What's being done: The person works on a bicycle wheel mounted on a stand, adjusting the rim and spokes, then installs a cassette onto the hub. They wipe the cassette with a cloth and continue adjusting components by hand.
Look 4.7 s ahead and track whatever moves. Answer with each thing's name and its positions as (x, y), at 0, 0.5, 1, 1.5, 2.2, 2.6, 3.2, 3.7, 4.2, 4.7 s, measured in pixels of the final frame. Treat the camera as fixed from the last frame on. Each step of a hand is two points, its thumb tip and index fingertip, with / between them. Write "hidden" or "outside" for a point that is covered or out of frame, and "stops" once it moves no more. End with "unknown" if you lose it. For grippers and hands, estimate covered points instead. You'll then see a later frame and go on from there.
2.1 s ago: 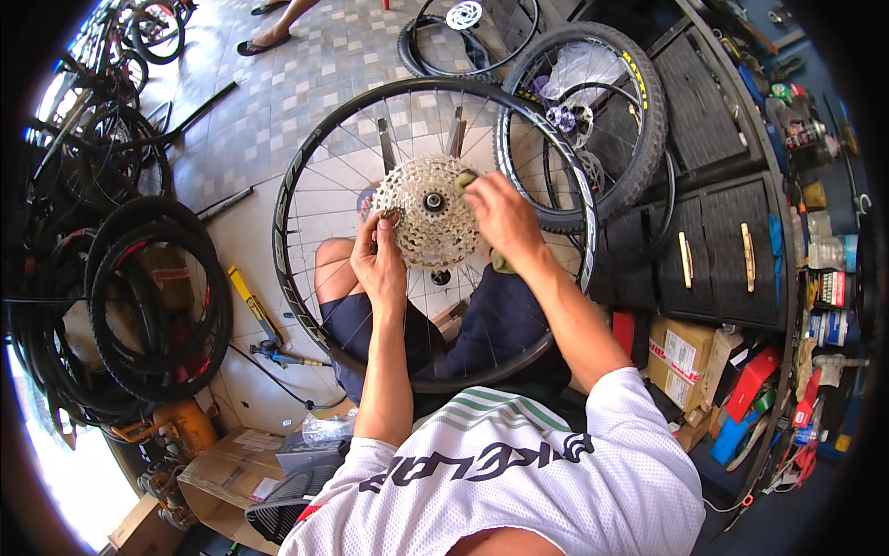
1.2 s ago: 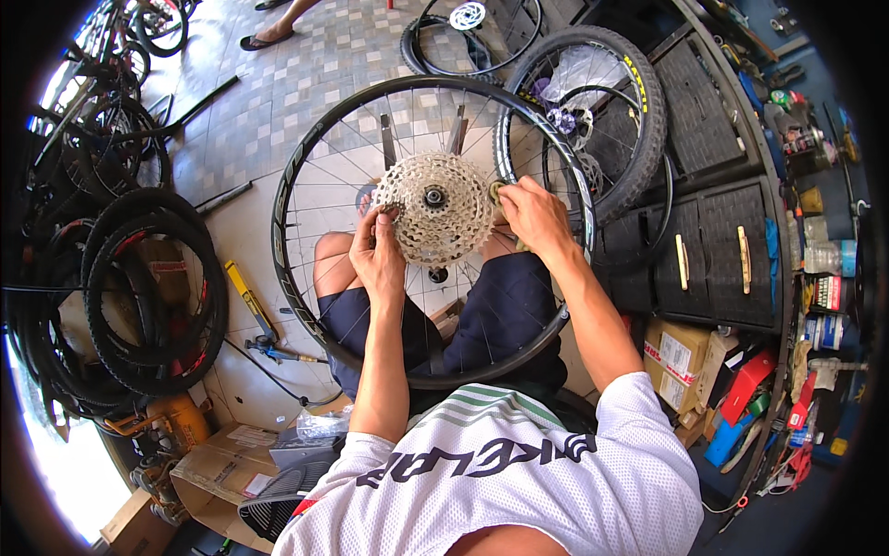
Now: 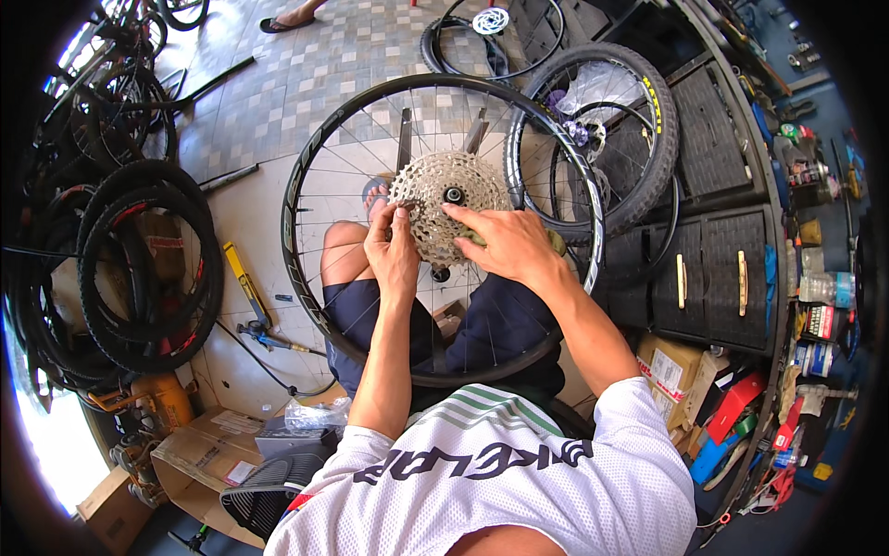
olive green cloth: (517, 236) (485, 224) (487, 225) (520, 224) (513, 235) (455, 235) (518, 244) (519, 233) (514, 250) (483, 201)
small silver sprocket: (408, 210) (436, 227) (429, 232) (396, 211) (409, 215) (395, 212) stops
left hand: (400, 208)/(406, 203) (447, 230)/(448, 218) (440, 222)/(438, 212) (386, 210)/(397, 207) (400, 210)/(407, 212) (391, 215)/(395, 209) stops
right hand: (464, 243)/(450, 205) (476, 232)/(466, 186) (473, 232)/(469, 190) (496, 216)/(504, 183) (516, 244)/(502, 231) (460, 240)/(439, 233) (482, 232)/(490, 211) (503, 189)/(507, 171) (500, 202)/(502, 185) (486, 204)/(488, 180)

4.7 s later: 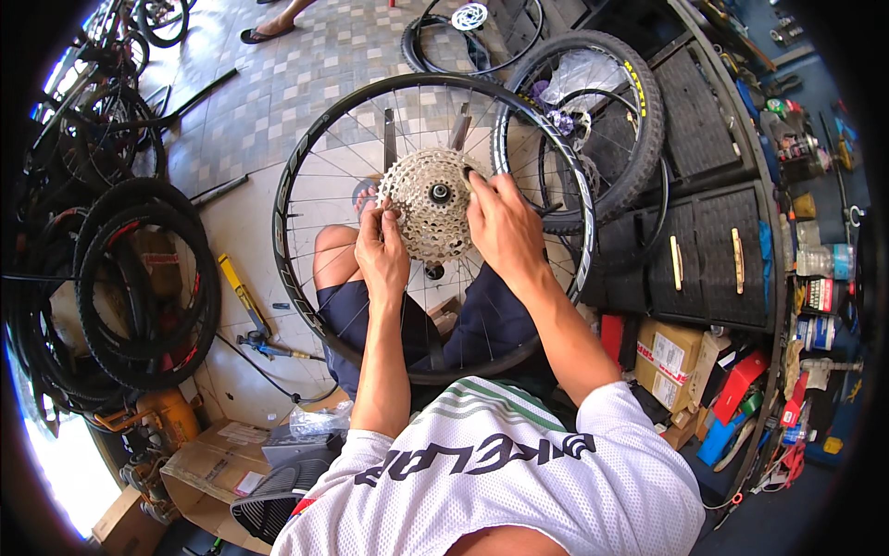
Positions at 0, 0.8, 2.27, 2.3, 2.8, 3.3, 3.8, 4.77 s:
olive green cloth: (472, 195) (499, 266) (445, 179) (445, 180) (505, 168) (484, 236) (484, 239) (501, 219)
small silver sprocket: (392, 210) (391, 211) (396, 216) (396, 217) (392, 202) (424, 215) (436, 207) (439, 192)
small silver sprocket with lockring: (390, 214) (389, 215) (394, 220) (394, 221) (390, 206) (413, 225) (413, 233) (409, 219)
left hand: (386, 213)/(390, 208) (387, 214)/(389, 207) (389, 218)/(391, 210) (390, 218)/(392, 210) (386, 207)/(387, 200) (399, 211)/(418, 209) stops
right hand: (475, 198)/(476, 174) (433, 244)/(436, 220) (466, 185)/(436, 187) (466, 188)/(438, 187) (500, 119)/(501, 143) (443, 228)/(440, 198) (456, 206)/(456, 204) (447, 208)/(438, 169)

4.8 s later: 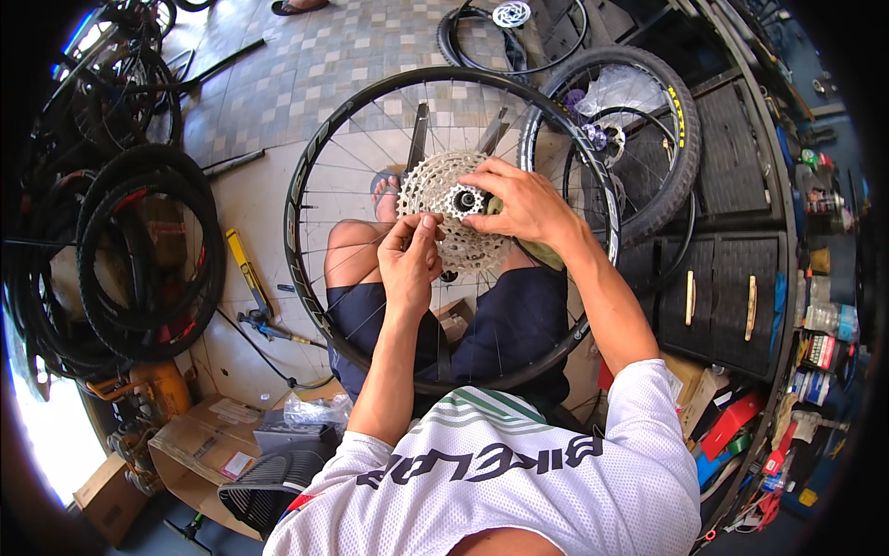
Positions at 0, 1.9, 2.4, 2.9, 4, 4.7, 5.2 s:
olive green cloth: (528, 239) (533, 233) (535, 234) (535, 233) (467, 264) (519, 267) (482, 226)
small silver sprocket with lockring: (432, 228) hidden (430, 229) (430, 228) (436, 246) (452, 220) (468, 235)
right hand: (473, 221)/(468, 178) (476, 225)/(461, 183) (482, 222)/(460, 184) (480, 220)/(461, 178) (440, 270)/(447, 250) (536, 195)/(521, 200) (492, 194)/(502, 201)

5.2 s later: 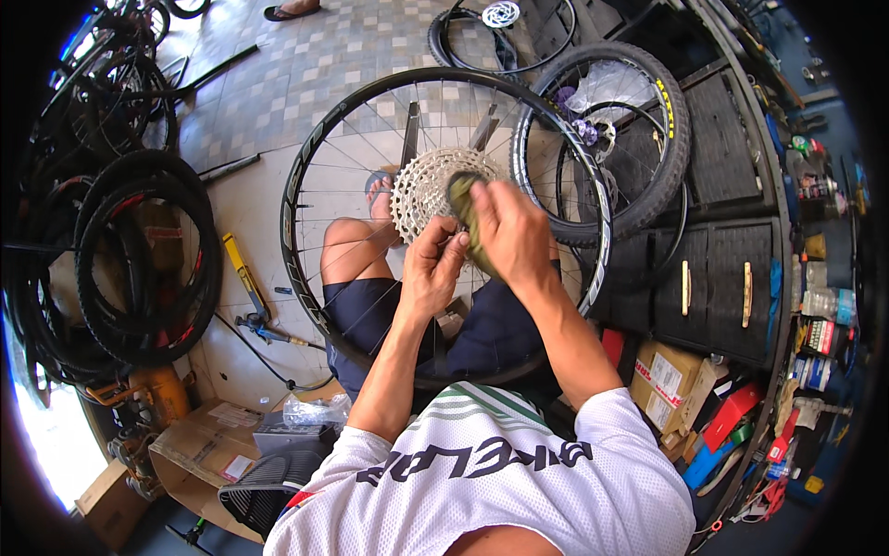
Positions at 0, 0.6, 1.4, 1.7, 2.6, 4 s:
olive green cloth: (472, 220) (485, 246) (486, 252) (516, 242) (500, 237) (493, 230)
small silver sprocket with lockring: (460, 229) (460, 230) (461, 241) (459, 246) (477, 251) (463, 231)
left hand: (462, 234)/(465, 239) (443, 225)/(456, 233) (445, 230)/(449, 251) (442, 228)/(447, 250) (467, 240)/(466, 255) (446, 229)/(461, 243)
right hand: (481, 187)/(492, 194) (479, 239)/(478, 211) (494, 231)/(501, 229) (527, 221)/(520, 212) (505, 207)/(499, 216) (504, 223)/(497, 218)

